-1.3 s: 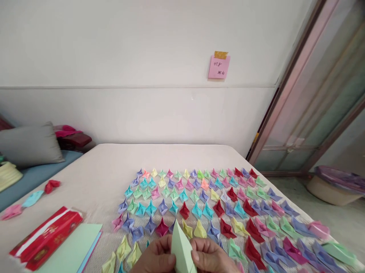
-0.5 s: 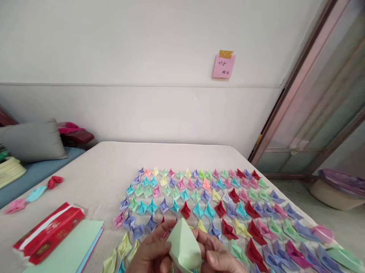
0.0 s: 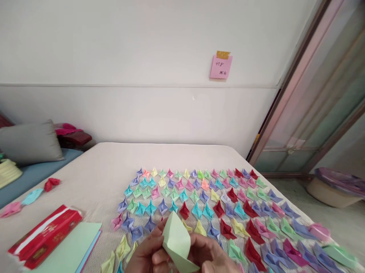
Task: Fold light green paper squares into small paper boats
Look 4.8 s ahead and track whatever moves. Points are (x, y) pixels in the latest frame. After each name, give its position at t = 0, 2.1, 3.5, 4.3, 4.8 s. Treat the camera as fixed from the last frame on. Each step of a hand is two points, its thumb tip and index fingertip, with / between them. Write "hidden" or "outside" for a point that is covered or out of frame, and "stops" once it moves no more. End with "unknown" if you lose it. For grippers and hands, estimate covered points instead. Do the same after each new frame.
light green folded paper: (177, 241) (189, 237) (187, 254) (183, 254) (177, 256)
left hand: (164, 233)/(169, 222) (180, 241)/(177, 243) unknown

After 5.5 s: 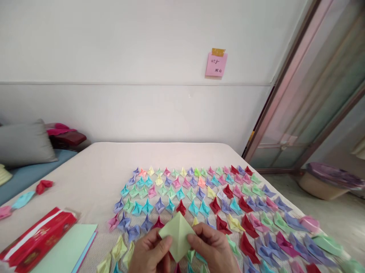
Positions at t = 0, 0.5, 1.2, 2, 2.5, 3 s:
light green folded paper: (179, 236) (176, 237) (183, 239) (177, 252) (168, 247) (166, 246)
left hand: (172, 233)/(176, 242) (180, 240)/(180, 236) unknown
right hand: (187, 233)/(189, 242) (184, 233)/(189, 246) (181, 239)/(179, 238) (168, 255)/(169, 257) (175, 240)/(172, 247) (172, 245)/(170, 251)

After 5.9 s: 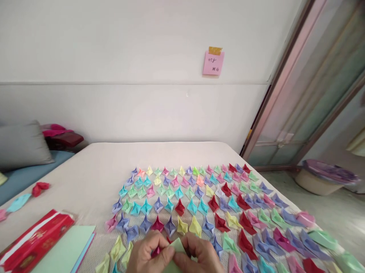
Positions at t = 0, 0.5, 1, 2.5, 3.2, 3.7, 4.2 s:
light green folded paper: (175, 255) (173, 256) (169, 264) (174, 241) (171, 247) (174, 242) (175, 230)
left hand: (174, 243)/(165, 262) (170, 239)/(160, 255) (170, 240)/(161, 258) (173, 244)/(180, 230) (172, 239)/(176, 234) (159, 226)/(162, 232) (170, 234)/(171, 244)
right hand: (174, 253)/(180, 258) (180, 245)/(185, 257) (177, 252)/(188, 265) (183, 241)/(185, 238) (176, 258)/(173, 237) (179, 252)/(176, 234) (183, 243)/(185, 231)

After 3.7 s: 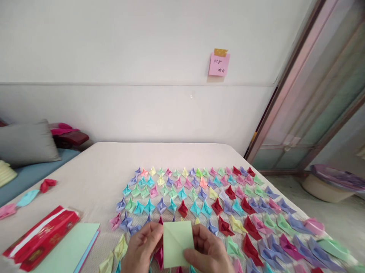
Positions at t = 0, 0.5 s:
light green folded paper: (178, 243) (180, 231)
left hand: (163, 226)/(166, 233) (174, 235)/(175, 245)
right hand: (184, 254)/(180, 235) (187, 244)/(189, 232)

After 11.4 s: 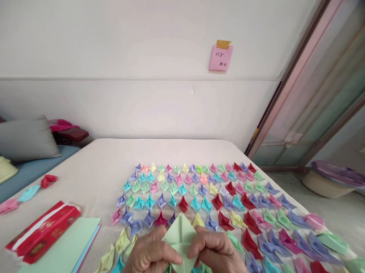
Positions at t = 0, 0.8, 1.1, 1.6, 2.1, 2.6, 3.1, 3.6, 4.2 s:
light green folded paper: (181, 243) (180, 245) (180, 244) (180, 238) (180, 240) (179, 240) (183, 240) (189, 237) (184, 236)
left hand: (170, 255)/(184, 264) (171, 253)/(181, 271) (172, 252)/(182, 272) (173, 245)/(181, 261) (171, 247)/(179, 265) (168, 246)/(176, 265) (172, 249)/(180, 269) (176, 237)/(183, 246) (169, 231)/(165, 208)
right hand: (192, 251)/(192, 259) (190, 258)/(188, 262) (188, 256)/(187, 262) (188, 238)/(191, 224) (196, 233)/(197, 225) (197, 239)/(196, 242) (185, 245)/(178, 234) (186, 235)/(185, 229) (181, 234)/(183, 230)

